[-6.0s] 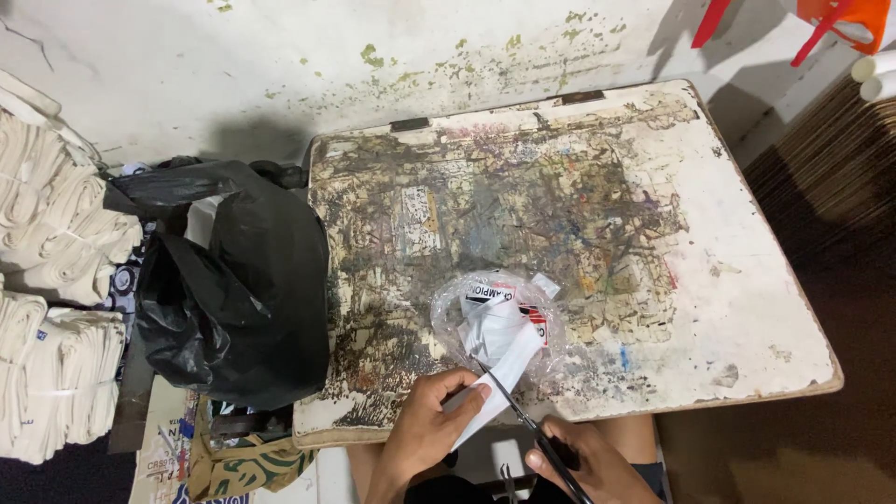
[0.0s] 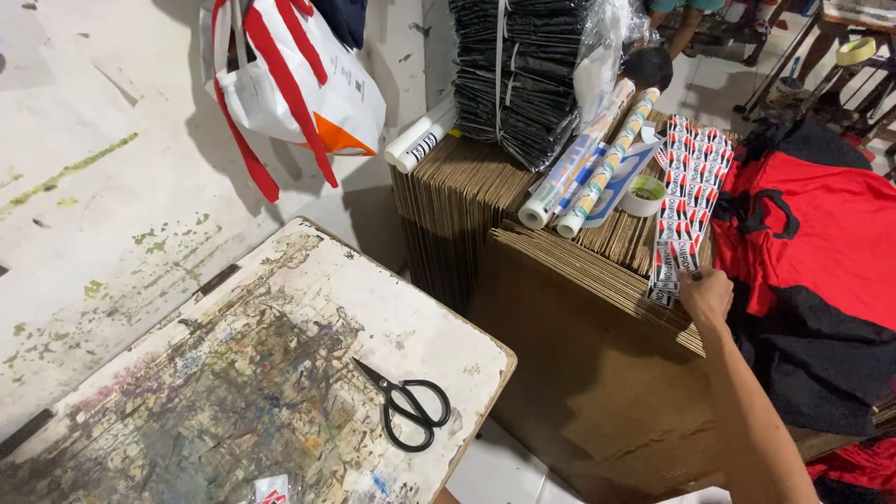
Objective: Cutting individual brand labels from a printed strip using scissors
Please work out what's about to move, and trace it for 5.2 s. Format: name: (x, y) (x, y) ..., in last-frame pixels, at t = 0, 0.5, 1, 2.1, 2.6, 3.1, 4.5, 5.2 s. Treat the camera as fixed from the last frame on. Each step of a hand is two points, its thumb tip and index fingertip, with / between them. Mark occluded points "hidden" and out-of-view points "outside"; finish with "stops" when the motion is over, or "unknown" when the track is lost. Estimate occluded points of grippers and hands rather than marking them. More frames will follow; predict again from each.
long Champion label strip: (699, 213) (710, 214) outside outside outside outside outside outside
right hand: (684, 270)/(687, 281) (737, 247)/(742, 266) (569, 499)/(536, 451) outside outside outside outside outside

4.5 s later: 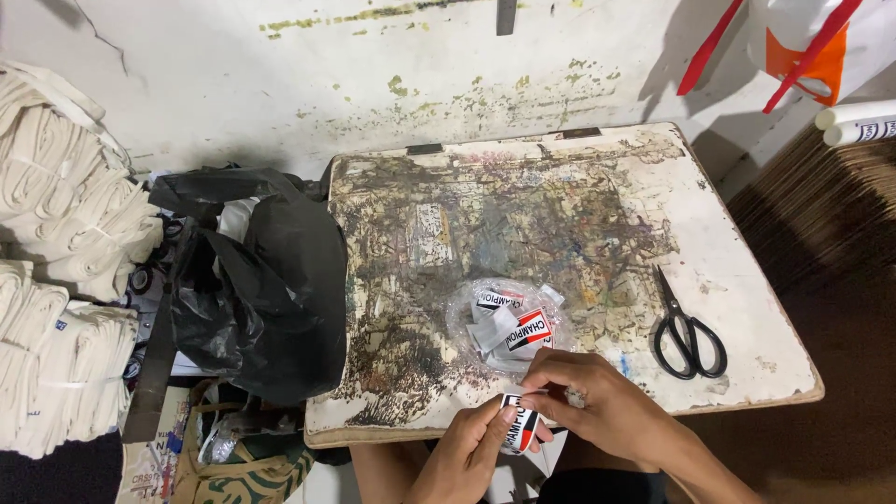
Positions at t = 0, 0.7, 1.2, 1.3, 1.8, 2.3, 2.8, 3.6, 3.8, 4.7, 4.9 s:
black scissors: (683, 332) (683, 332) (683, 332) (683, 332) (683, 332) (683, 332) (683, 332) (675, 320) (677, 327) (548, 485) (554, 477)
long Champion label strip: (521, 424) (521, 430) (521, 431) (519, 432) (519, 436) (512, 438) (517, 449) (495, 444) (495, 439) (479, 426) (485, 427)
left hand: (513, 408)/(530, 437) (509, 412)/(505, 443) (512, 418)/(511, 443) (512, 417)/(523, 438) (508, 429)/(510, 430) (506, 420)/(519, 439) (510, 429)/(509, 458) (491, 420)/(499, 448) (489, 412)/(499, 449) (477, 407)/(476, 445) (485, 411)/(487, 447)
right hand: (521, 402)/(523, 402) (520, 410)/(529, 411) (519, 412)/(527, 412) (519, 414)/(525, 412) (517, 416)/(520, 416) (515, 415)/(519, 412) (516, 421)/(526, 423) (674, 333)/(687, 318) (680, 357)/(698, 337) outside outside

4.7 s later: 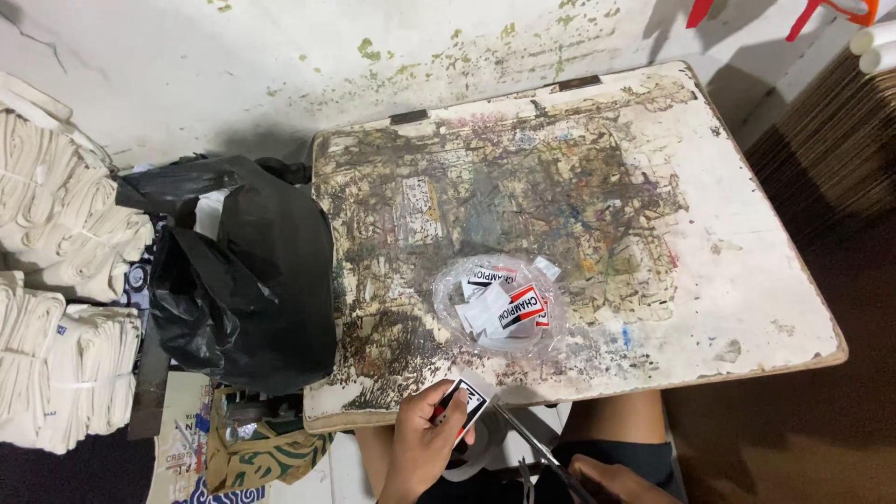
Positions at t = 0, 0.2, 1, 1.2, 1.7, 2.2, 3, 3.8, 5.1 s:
black scissors: (549, 459) (551, 455) (670, 425) (681, 408) (629, 329) (573, 301) (634, 318) (613, 340) (599, 314)
long Champion label strip: (469, 410) (475, 411) (581, 390) (591, 367) (557, 381) (496, 364) (530, 355) (521, 364) (500, 336)
left hand: (466, 391)/(466, 430) (475, 395)/(478, 431) (586, 373)/(573, 414) (599, 353)/(592, 383) (564, 363)/(556, 388) (473, 378)/(478, 394) (527, 365)/(562, 365) (499, 375)/(521, 391) (482, 351)/(495, 344)
right hand: (570, 501)/(582, 494) (559, 499)/(579, 490) (626, 459)/(623, 463) (623, 426)/(661, 448) (583, 360)/(588, 369) (560, 319)/(581, 340) (592, 335)/(584, 330) (557, 334)/(577, 379) (565, 345)/(573, 352)

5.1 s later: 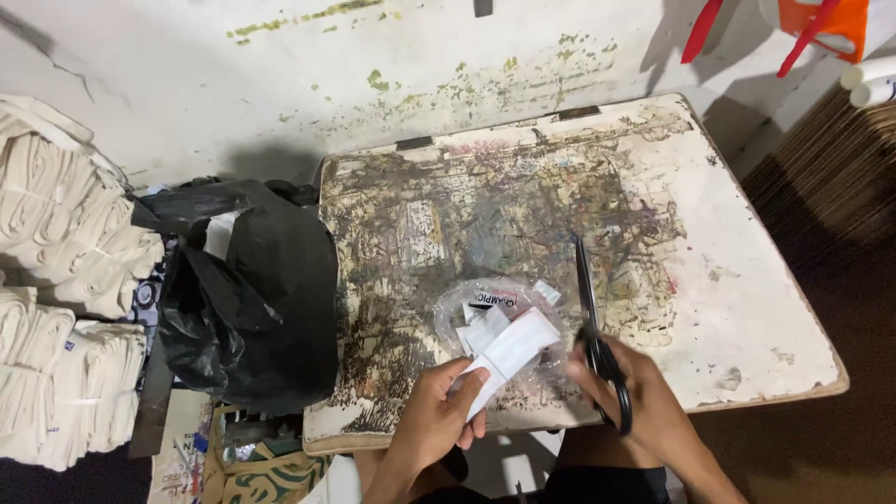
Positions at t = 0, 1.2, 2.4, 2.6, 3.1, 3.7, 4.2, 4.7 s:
black scissors: (596, 344) (549, 448) (537, 422) (538, 417) (532, 371) (569, 360) (580, 343) (560, 453)
long Champion label strip: (501, 363) (496, 377) (491, 363) (489, 366) (483, 382) (502, 413) (502, 389) (477, 371)
left hand: (483, 378)/(496, 370) (484, 381)/(493, 392) (491, 377)/(501, 386) (489, 371)/(498, 378) (490, 378)/(502, 389) (499, 422)/(510, 441) (483, 405)/(496, 413) (467, 373)/(473, 391)
right hand: (565, 373)/(573, 381) (536, 456)/(538, 441) (533, 439)/(530, 430) (532, 435)/(547, 430) (514, 401)/(525, 407) (537, 373)/(549, 387) (552, 354)/(557, 364) (570, 480)/(572, 490)

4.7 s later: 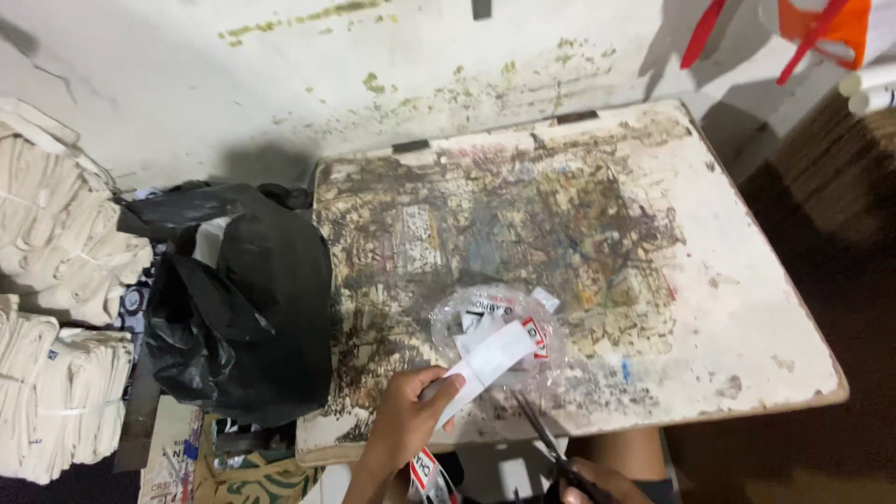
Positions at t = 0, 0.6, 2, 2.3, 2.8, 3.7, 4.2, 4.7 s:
black scissors: (557, 456) (538, 449) (539, 447) (534, 438) (542, 399) (570, 433) (537, 447) (537, 449)
long Champion label strip: (473, 375) (486, 384) (495, 385) (489, 386) (479, 399) (478, 375) (487, 379) (489, 384)
left hand: (462, 378)/(469, 396) (470, 393)/(478, 402) (478, 398)/(487, 408) (484, 397)/(486, 415) (485, 392)/(493, 396) (463, 386)/(474, 391) (473, 387)/(479, 399) (474, 393)/(481, 406)
right hand: (568, 484)/(570, 494) (532, 464)/(535, 478) (530, 458)/(548, 469) (526, 447)/(546, 463) (519, 416)/(534, 425) (576, 459)/(558, 457) (536, 474)/(549, 483) (531, 466)/(537, 475)

